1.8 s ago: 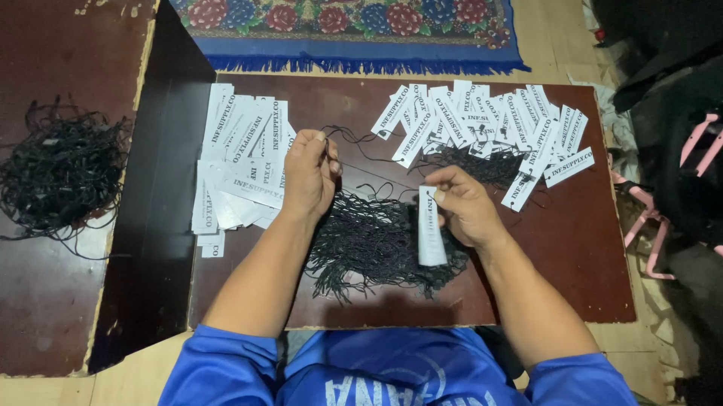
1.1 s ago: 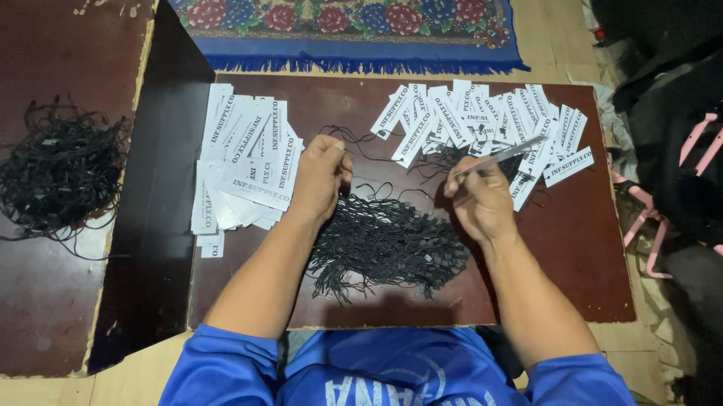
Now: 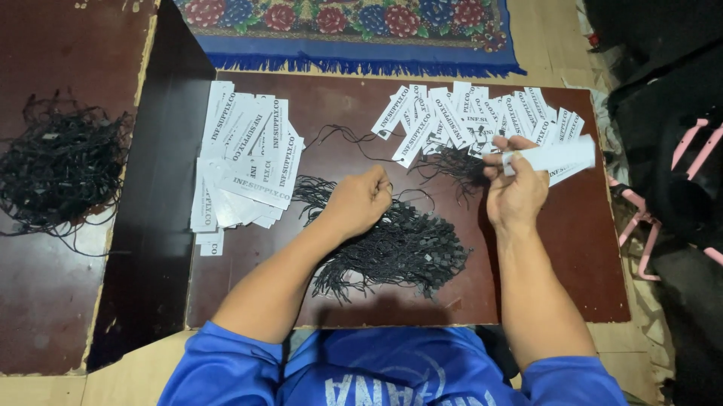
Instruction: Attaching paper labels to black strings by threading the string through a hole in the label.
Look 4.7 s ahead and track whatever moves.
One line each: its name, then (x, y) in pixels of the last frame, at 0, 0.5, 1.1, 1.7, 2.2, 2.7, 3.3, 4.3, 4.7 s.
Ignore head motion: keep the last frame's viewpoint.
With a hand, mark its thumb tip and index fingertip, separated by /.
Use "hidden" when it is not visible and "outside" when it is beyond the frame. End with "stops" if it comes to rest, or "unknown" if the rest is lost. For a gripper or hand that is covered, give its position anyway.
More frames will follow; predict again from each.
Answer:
white paper label with black string: (550, 158) (530, 149) (525, 138) (532, 115) (514, 117) (501, 107) stops
left hand: (385, 191)/(383, 194) (375, 182)/(375, 185) (369, 178)/(368, 182) (377, 178)/(378, 182) (380, 181)/(379, 185) (382, 180)/(379, 184) (381, 180)/(379, 184) (376, 183)/(381, 178) (378, 197)/(384, 187)
right hand: (512, 154)/(515, 142) (539, 151)/(491, 145) (502, 155)/(507, 134) (526, 148)/(541, 140) (525, 147)/(534, 133) (533, 149)/(536, 138) (480, 156)/(485, 142) (418, 200)/(417, 199) (419, 207)/(420, 204)

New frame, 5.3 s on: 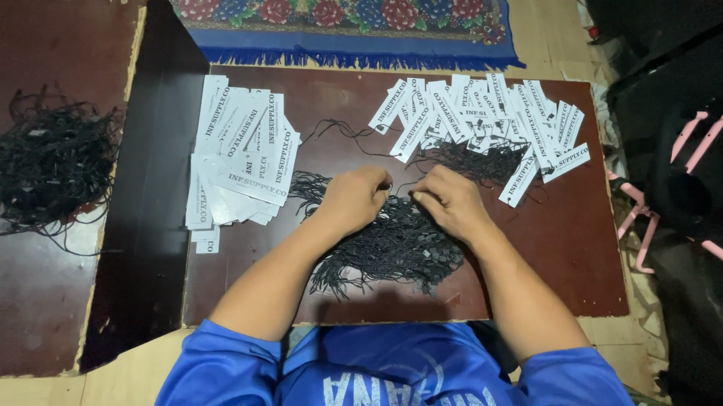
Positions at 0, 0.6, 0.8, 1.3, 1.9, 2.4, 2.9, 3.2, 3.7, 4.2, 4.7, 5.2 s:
thin black string: hidden hidden hidden (406, 194) (408, 195) (410, 186) (426, 175) (430, 172) (422, 165) (422, 177) (412, 197) (409, 195)
left hand: (382, 192)/(386, 185) (384, 196)/(385, 189) (386, 195)/(385, 189) (405, 208)/(411, 188) (401, 204)/(400, 200) (402, 196)/(401, 192) (397, 190)/(398, 186) (392, 186)/(393, 182) (377, 170)/(379, 168) (389, 181)/(392, 175) (408, 201)/(412, 184) (406, 200)/(415, 180)
right hand: (413, 193)/(415, 195) (408, 201)/(417, 199) (413, 195)/(421, 194) (418, 191)/(412, 192) (405, 206)/(404, 188) (421, 188)/(418, 196) (466, 161)/(457, 173) (476, 156)/(465, 170) (476, 160)/(466, 174) (468, 165)/(468, 162) (404, 209)/(408, 199) (409, 202)/(410, 206)

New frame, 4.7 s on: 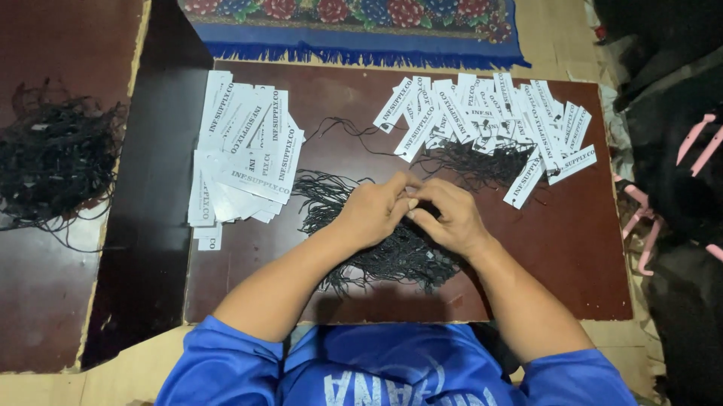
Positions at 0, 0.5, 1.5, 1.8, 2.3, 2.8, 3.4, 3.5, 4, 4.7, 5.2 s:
white printed paper label: (244, 126) (244, 126) (239, 117) (238, 114) (245, 98) (374, 164) (401, 205) (401, 206) stops
white printed paper label: (293, 149) (293, 149) (289, 163) (296, 167) (301, 163) stops
left hand: (410, 201)/(415, 184) (409, 200)/(418, 181) (263, 135)/(236, 122) (246, 136)/(232, 133) (254, 117)/(233, 104) (372, 176)/(380, 147) (398, 208)/(414, 183) (402, 209)/(415, 182) (406, 207)/(416, 182) stops
right hand: (407, 209)/(410, 199) (411, 202)/(413, 207) (414, 197)/(417, 200) (417, 195)/(417, 199) stops

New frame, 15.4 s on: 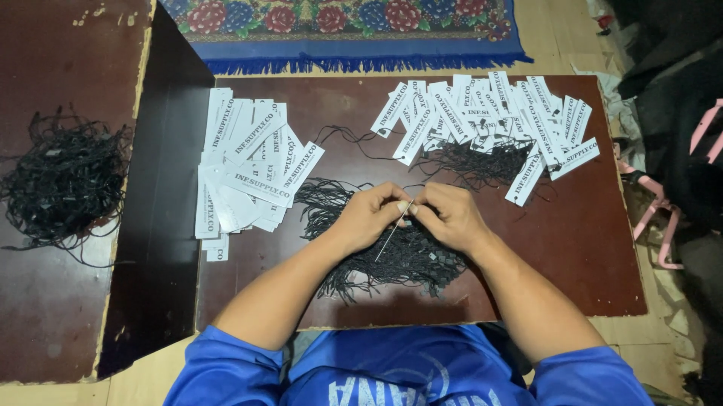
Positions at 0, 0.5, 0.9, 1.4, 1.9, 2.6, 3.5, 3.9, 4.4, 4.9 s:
left hand: (403, 204)/(410, 201) (405, 208)/(411, 207) (404, 209)/(405, 212) (403, 208)/(404, 211) (401, 207)/(404, 210) (398, 211)/(399, 215) stops

